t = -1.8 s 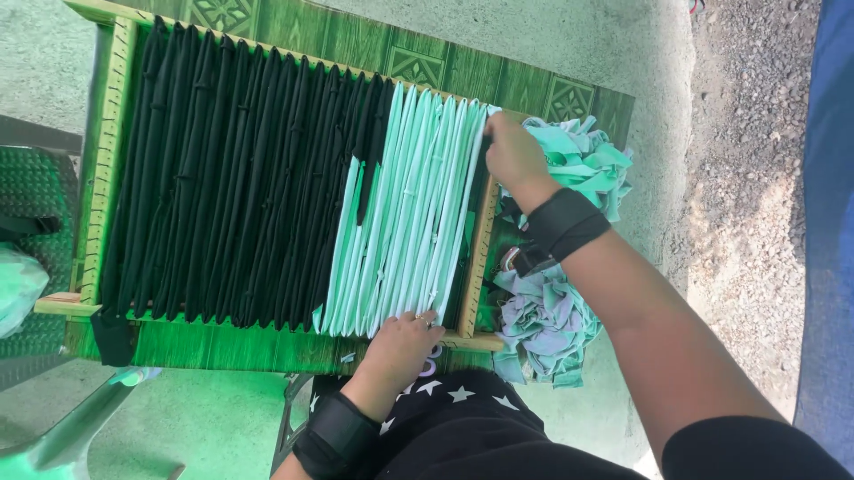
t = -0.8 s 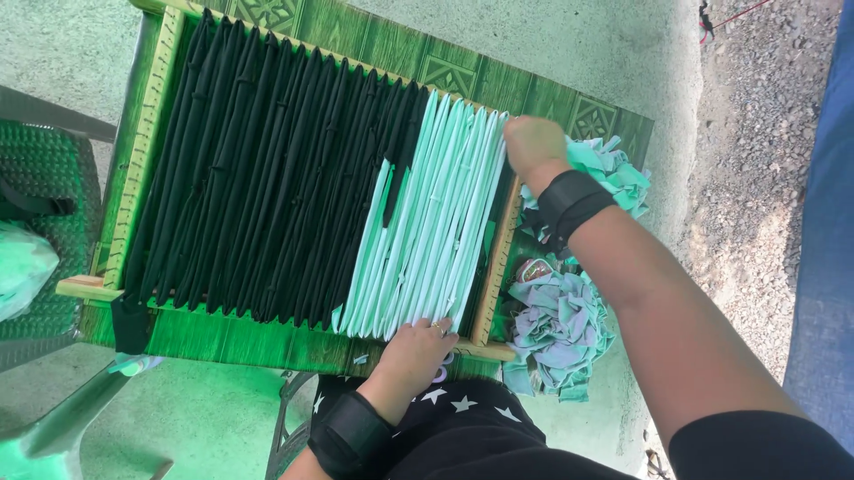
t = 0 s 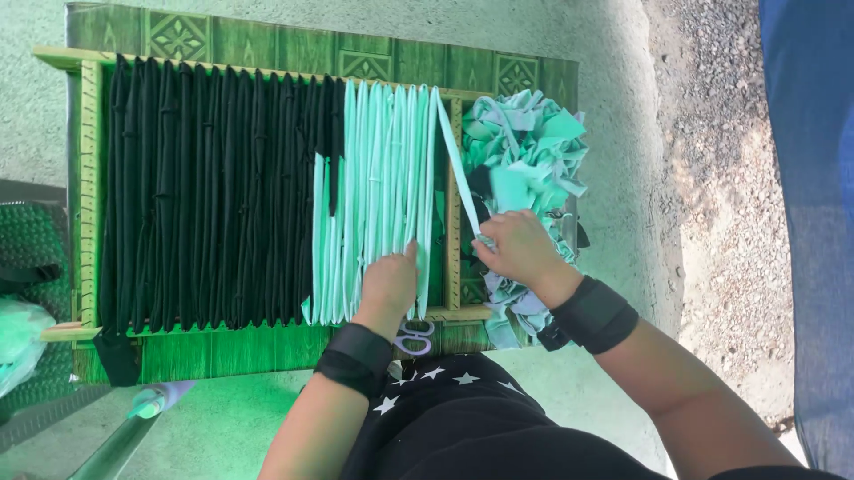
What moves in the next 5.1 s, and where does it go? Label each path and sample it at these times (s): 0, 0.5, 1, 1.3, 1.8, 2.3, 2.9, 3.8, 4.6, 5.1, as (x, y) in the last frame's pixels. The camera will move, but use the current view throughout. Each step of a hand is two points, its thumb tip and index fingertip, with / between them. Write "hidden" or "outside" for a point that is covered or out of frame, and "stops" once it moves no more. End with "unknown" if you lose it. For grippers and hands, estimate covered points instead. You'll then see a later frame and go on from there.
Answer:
long mint fabric strip: (462, 187) (470, 216) (464, 224) (447, 217) (440, 252) (428, 257) (444, 261) (435, 328) (497, 264) (457, 192)
tangled bundle of mint fabric strips: (524, 153) (524, 153) (524, 153) (521, 163) (513, 166) (508, 155) (509, 151) (514, 172) stops
left hand: (411, 271)/(411, 250) (466, 255)/(458, 255) (456, 237)/(451, 237) (429, 221)/(427, 220) (422, 253)/(421, 247) (420, 254)/(421, 228) (397, 292)/(399, 284) (425, 311)/(425, 297) (429, 319)/(426, 316) (423, 317)/(421, 318)
right hand: (476, 247)/(491, 244) (480, 269)/(473, 259) (503, 226)/(499, 217) (531, 226)/(535, 231) (590, 166)/(623, 133) (469, 237)/(486, 180) (560, 172)/(549, 152) (444, 351)/(457, 351) (557, 227)/(556, 230) (480, 103)/(472, 97)

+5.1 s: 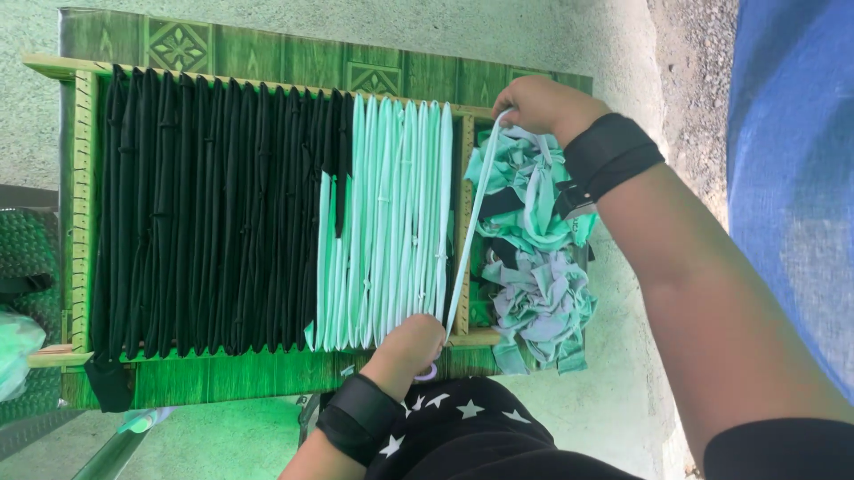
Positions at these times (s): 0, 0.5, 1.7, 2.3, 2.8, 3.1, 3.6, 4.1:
long mint fabric strip: (474, 220) (453, 205) (477, 244) (494, 252) (479, 251) (455, 274) (474, 299) (493, 282)
tangled bundle of mint fabric strips: (531, 187) (531, 187) (531, 187) (531, 187) (531, 187) (531, 187) (534, 191) (582, 133)
left hand: (431, 347)/(428, 348) (428, 350)/(429, 349) (447, 336)/(437, 334) (447, 324)/(435, 323) (456, 302)/(434, 311) (467, 302)/(447, 301) (466, 312)/(461, 304) (427, 329)/(426, 320)
right hand: (505, 128)/(496, 120) (457, 104)/(454, 102) (485, 325)/(491, 319) (499, 306)/(505, 303) (486, 309)/(487, 304) (487, 340)/(465, 320) (512, 251)/(520, 221) (752, 90)/(798, 70)

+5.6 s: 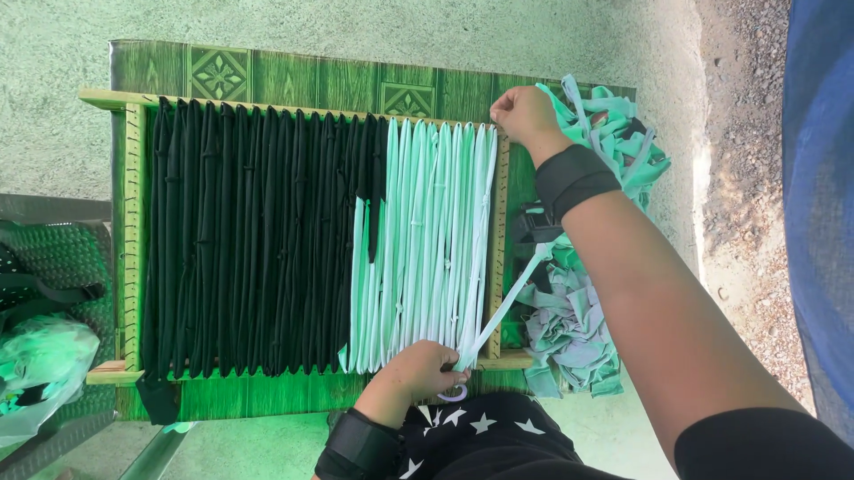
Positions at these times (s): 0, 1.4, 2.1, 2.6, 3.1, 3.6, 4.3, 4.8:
long mint fabric strip: (496, 317) (498, 328) (489, 394) (493, 391) (481, 403) (493, 407) (488, 408) (495, 392)
left hand: (468, 379)/(459, 377) (469, 383)/(453, 381) (483, 395)/(483, 384) (479, 381)/(473, 357) (481, 366)/(466, 353) (478, 344)/(471, 343) (466, 373)/(477, 371) (473, 377)/(476, 369)
right hand: (493, 114)/(497, 115) (471, 143)/(459, 138) (520, 411)/(505, 396) (513, 405)/(509, 403) (502, 431)/(499, 426) (514, 428)/(510, 423) (514, 450)/(512, 445) (515, 406)/(524, 403)

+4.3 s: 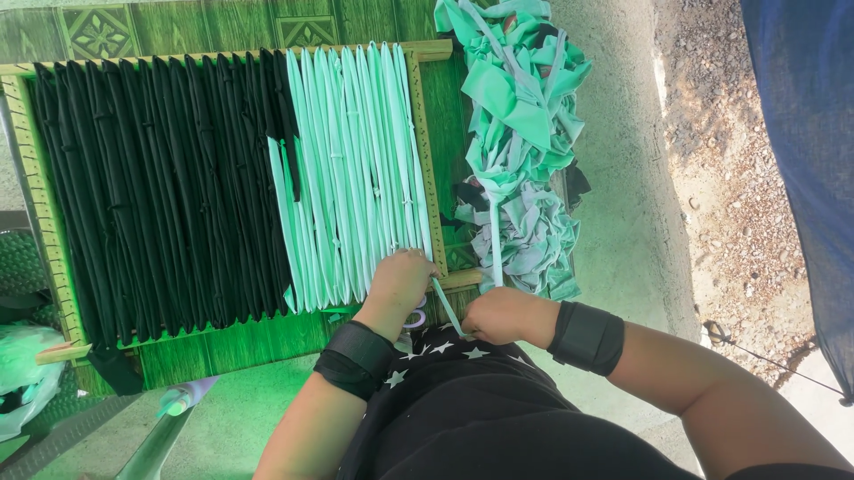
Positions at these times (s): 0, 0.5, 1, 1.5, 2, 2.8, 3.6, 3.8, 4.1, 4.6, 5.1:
long mint fabric strip: (448, 307) (455, 294) (440, 258) (462, 271) (458, 248) (426, 245) (432, 190) (418, 183) (384, 189) (361, 173) (268, 204)
tangled bundle of mint fabric strips: (520, 93) (520, 93) (520, 93) (520, 93) (520, 93) (520, 93) (520, 76) (520, 83) (520, 83) (511, 75) (514, 72)
left hand: (423, 282)/(434, 279) (428, 282)/(430, 275) (436, 279)/(429, 263) (435, 284)/(443, 272) (442, 282)/(438, 273) (429, 281)/(437, 263) (402, 262)/(382, 219) (399, 244)/(375, 205) (365, 217)/(355, 200) (303, 223)/(307, 218) (178, 262)/(157, 251)
right hand: (476, 336)/(474, 333) (478, 305)/(488, 302) (432, 259)/(442, 258) (476, 255)/(481, 247) (473, 231)/(485, 234) (417, 246)/(421, 242) (505, 142)/(494, 132) (492, 149)/(487, 137) (459, 160)/(457, 153) (583, 10)/outside (481, 164)/(469, 142)

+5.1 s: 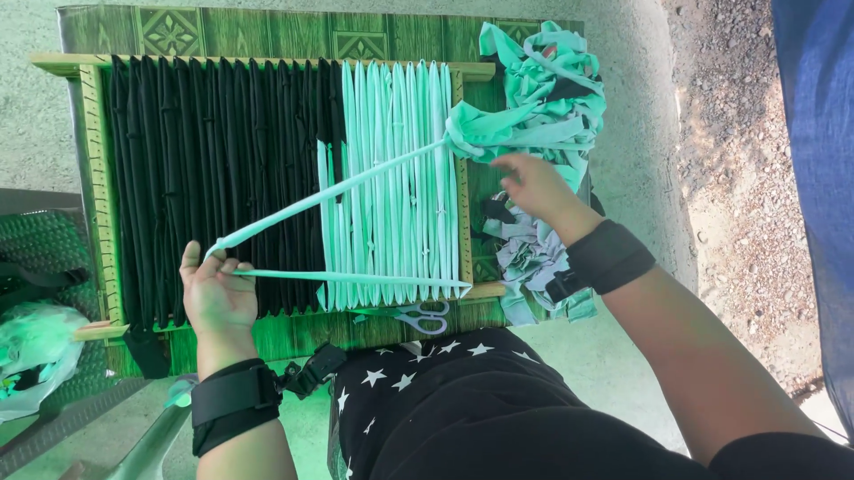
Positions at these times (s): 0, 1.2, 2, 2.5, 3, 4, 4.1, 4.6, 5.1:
long mint fabric strip: (300, 207) (288, 210) (265, 230) (271, 217) (242, 229) (186, 266) (186, 264) (230, 264) (238, 205)
tangled bundle of mint fabric strips: (540, 100) (544, 47) (485, 97) (485, 97) (485, 97) (466, 97) (478, 100) (497, 95) (509, 91)
left hand: (213, 255)/(195, 243) (174, 290)/(174, 280) (196, 272)/(198, 255) (204, 256)/(207, 251) (180, 271)/(179, 269) (150, 302)/(157, 305) (137, 300)/(145, 301) (154, 309)/(165, 300) (132, 252)/(144, 265)
right hand: (504, 182)/(494, 161) (605, 28)/(627, 5) (481, 286)/(483, 282) (487, 263)/(491, 260) (399, 238)/(391, 216) (387, 127)/(383, 134) (434, 95)/(428, 107) (331, 207)/(348, 199) (534, 87)/(528, 86)

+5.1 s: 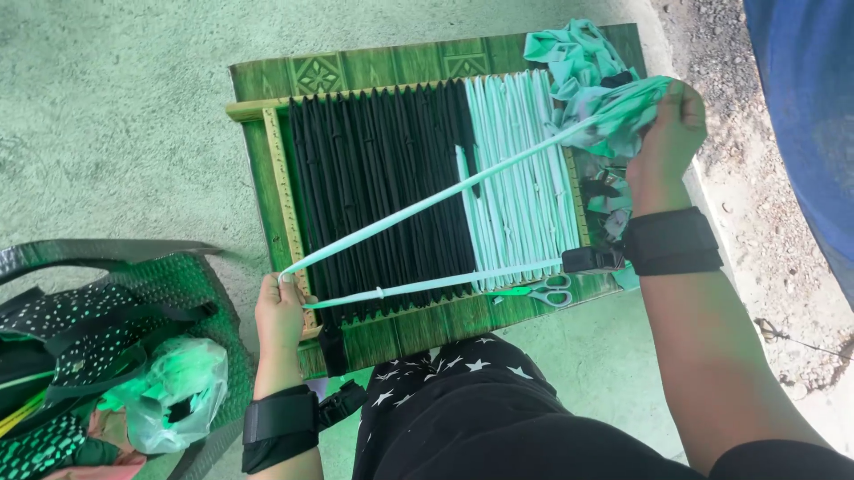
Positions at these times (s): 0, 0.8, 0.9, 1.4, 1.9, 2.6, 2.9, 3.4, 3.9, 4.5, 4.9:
long mint fabric strip: (400, 216) (402, 210) (398, 218) (385, 217) (344, 204) (312, 252) (361, 233) (303, 238) (273, 294) stops
tangled bundle of mint fabric strips: (594, 93) (572, 101) (569, 102) (576, 108) (565, 106) (571, 112) (585, 104) (558, 97) stops
left hand: (288, 273)/(296, 285) (409, 228)/(402, 226) (409, 230)/(407, 224) (352, 216)/(341, 230) (281, 234)/(273, 226) (240, 289)/(249, 291) (225, 296)/(239, 301) (231, 277)/(244, 269) (282, 313)/(270, 310) (312, 328)/(313, 319) (314, 318)/(308, 322)
right hand: (673, 85)/(665, 85) (459, 240)/(444, 239) (473, 206)/(458, 192) (555, 130)/(557, 122) (506, 169)/(506, 142) (455, 188)/(451, 178) (713, 93)/(720, 87) (460, 186)/(443, 170) (339, 316)/(335, 316) (303, 318)/(298, 315) (302, 308)/(290, 308)

